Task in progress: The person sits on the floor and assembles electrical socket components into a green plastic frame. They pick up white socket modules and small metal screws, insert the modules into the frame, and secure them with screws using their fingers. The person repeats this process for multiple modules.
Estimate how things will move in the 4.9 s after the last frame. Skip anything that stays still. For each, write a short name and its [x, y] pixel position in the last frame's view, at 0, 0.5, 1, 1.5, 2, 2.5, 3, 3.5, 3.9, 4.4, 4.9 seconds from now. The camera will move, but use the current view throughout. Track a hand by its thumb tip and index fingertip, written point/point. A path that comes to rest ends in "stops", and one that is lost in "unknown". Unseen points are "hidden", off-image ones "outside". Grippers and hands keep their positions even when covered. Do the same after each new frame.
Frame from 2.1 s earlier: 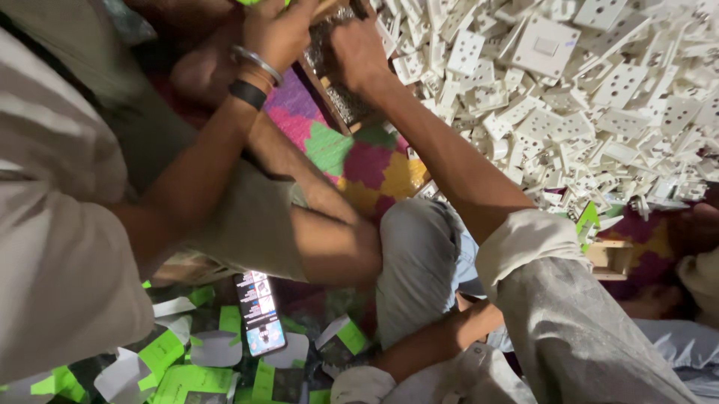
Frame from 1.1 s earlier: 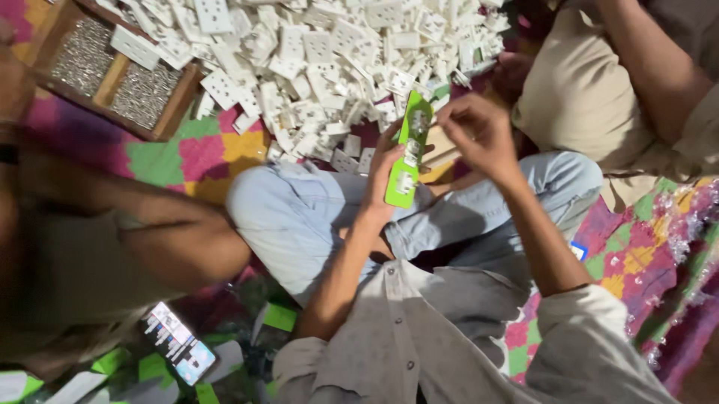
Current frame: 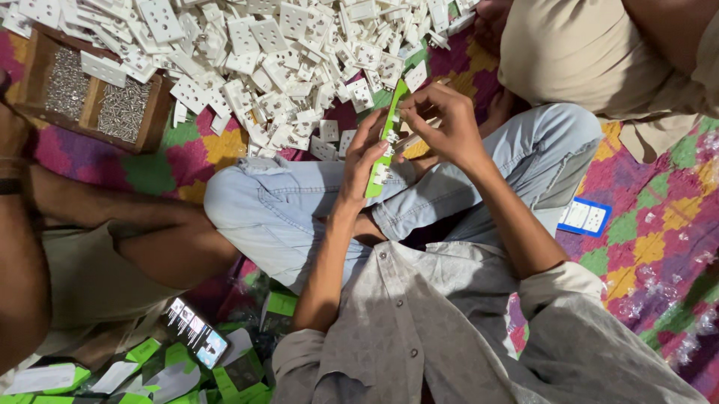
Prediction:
right hand: [405, 113]/[407, 105] [400, 118]/[405, 108] [399, 114]/[403, 106] [403, 117]/[405, 106] [407, 117]/[408, 107] [402, 115]/[418, 88] [397, 118]/[401, 109] [398, 116]/[401, 108] [402, 120]/[404, 110] [409, 107]/[426, 91] [403, 114]/[413, 90]

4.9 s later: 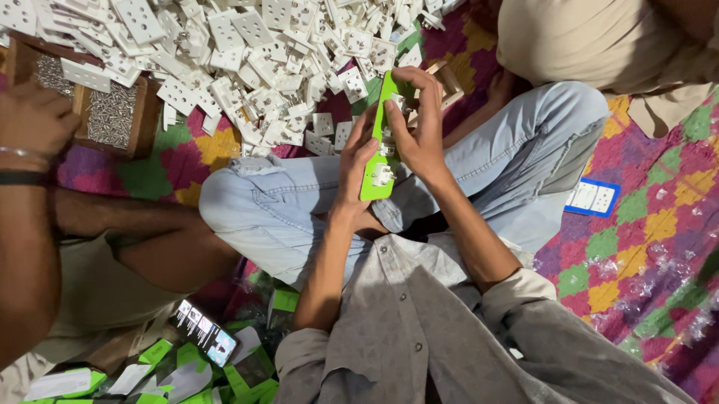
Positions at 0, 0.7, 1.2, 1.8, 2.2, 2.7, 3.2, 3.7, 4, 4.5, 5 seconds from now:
green plastic frame with white socket modules: [382, 137] [385, 147] [393, 159] [393, 162] [395, 163] [394, 163] [391, 143] [392, 146] [388, 144] [397, 144] [399, 142]
left hand: [377, 142]/[378, 104] [357, 139]/[380, 108] [364, 149]/[396, 124] [365, 152]/[398, 127] [366, 152]/[398, 128] [366, 155]/[401, 129] [384, 153]/[388, 114] [389, 158]/[384, 116] [385, 157]/[380, 114] [395, 162]/[385, 120] [398, 161]/[385, 121]
right hand: [394, 103]/[404, 78] [408, 159]/[393, 112] [422, 168]/[414, 117] [427, 173]/[420, 118] [430, 177]/[418, 122] [429, 173]/[416, 128] [410, 126]/[416, 83] [400, 117]/[407, 109] [396, 114]/[403, 109] [409, 104]/[413, 91] [409, 103]/[413, 84]

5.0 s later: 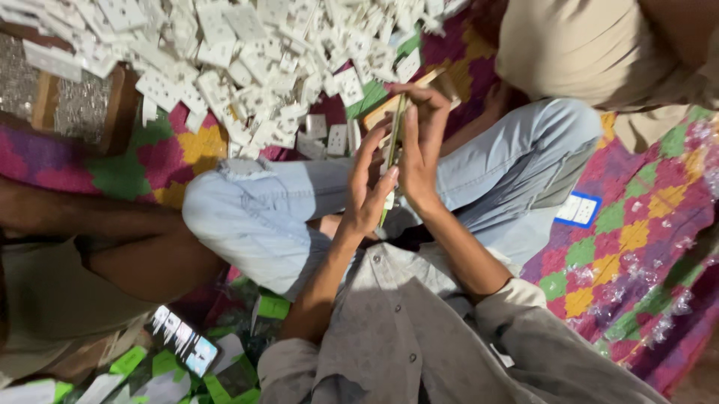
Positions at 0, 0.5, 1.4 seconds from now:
green plastic frame with white socket modules: [393, 151] [385, 139] [394, 148]
left hand: [391, 170]/[379, 128] [385, 154]/[375, 114] [392, 163]/[380, 120]
right hand: [406, 113]/[410, 94] [398, 102]/[399, 81] [412, 105]/[409, 89]

